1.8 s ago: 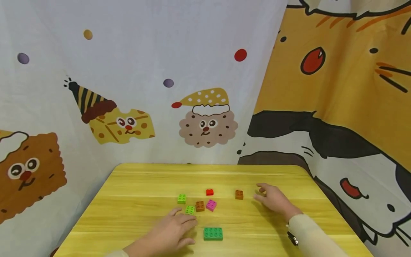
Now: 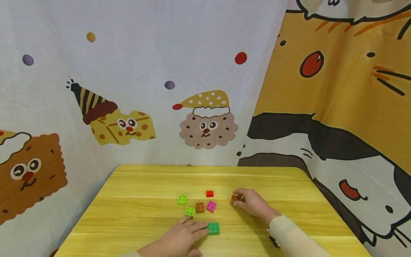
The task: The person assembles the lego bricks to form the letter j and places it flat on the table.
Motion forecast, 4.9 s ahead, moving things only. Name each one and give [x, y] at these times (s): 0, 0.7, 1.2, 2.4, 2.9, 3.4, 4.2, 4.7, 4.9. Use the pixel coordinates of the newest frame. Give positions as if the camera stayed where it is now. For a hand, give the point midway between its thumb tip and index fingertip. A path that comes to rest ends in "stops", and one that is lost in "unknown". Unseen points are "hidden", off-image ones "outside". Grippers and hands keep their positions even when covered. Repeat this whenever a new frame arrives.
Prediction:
brown square brick: [236, 200] [221, 217] [220, 222] stops
yellow square brick: hidden hidden hidden hidden hidden hidden [182, 223] [193, 221] [199, 222]
right hand: [235, 200] [220, 219] [218, 223] stops

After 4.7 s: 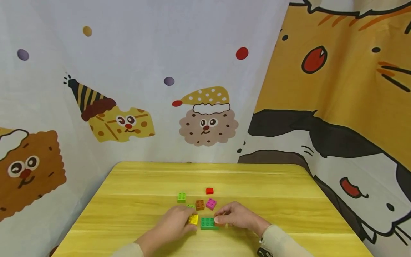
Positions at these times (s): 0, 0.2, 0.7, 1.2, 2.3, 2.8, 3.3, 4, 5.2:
yellow square brick: [193, 219] [199, 219] [201, 219] stops
left hand: [198, 223] [203, 222] [207, 223] [205, 228] stops
right hand: [216, 218] [216, 218] [216, 218] [216, 219] [217, 219] [217, 219] [218, 218] [222, 211] [215, 204]

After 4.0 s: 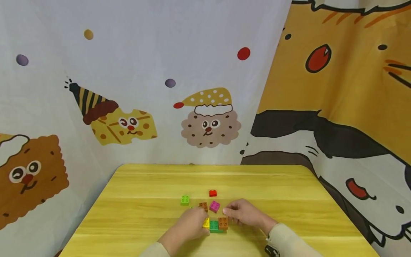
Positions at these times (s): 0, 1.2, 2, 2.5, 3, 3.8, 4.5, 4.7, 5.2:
pink square brick: [215, 206] [214, 206] [215, 205] [216, 206] [218, 205] [230, 209] [227, 213] stops
right hand: [225, 214] [218, 207] [214, 210] [215, 210] [217, 209] [229, 212] [226, 217] stops

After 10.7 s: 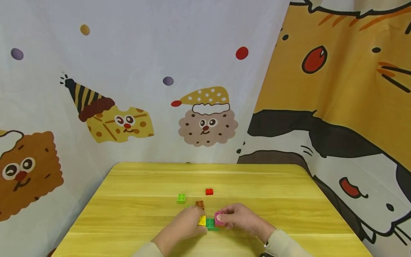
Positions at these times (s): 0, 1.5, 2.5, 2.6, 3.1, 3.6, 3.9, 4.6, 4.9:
brown square brick: [200, 205] [200, 205] [200, 204] [199, 203] [202, 202] [212, 200] [217, 200] [222, 205] [221, 210]
right hand: [218, 217] [205, 204] [202, 207] [202, 207] [204, 204] [213, 202] [219, 202] [226, 208] [224, 212]

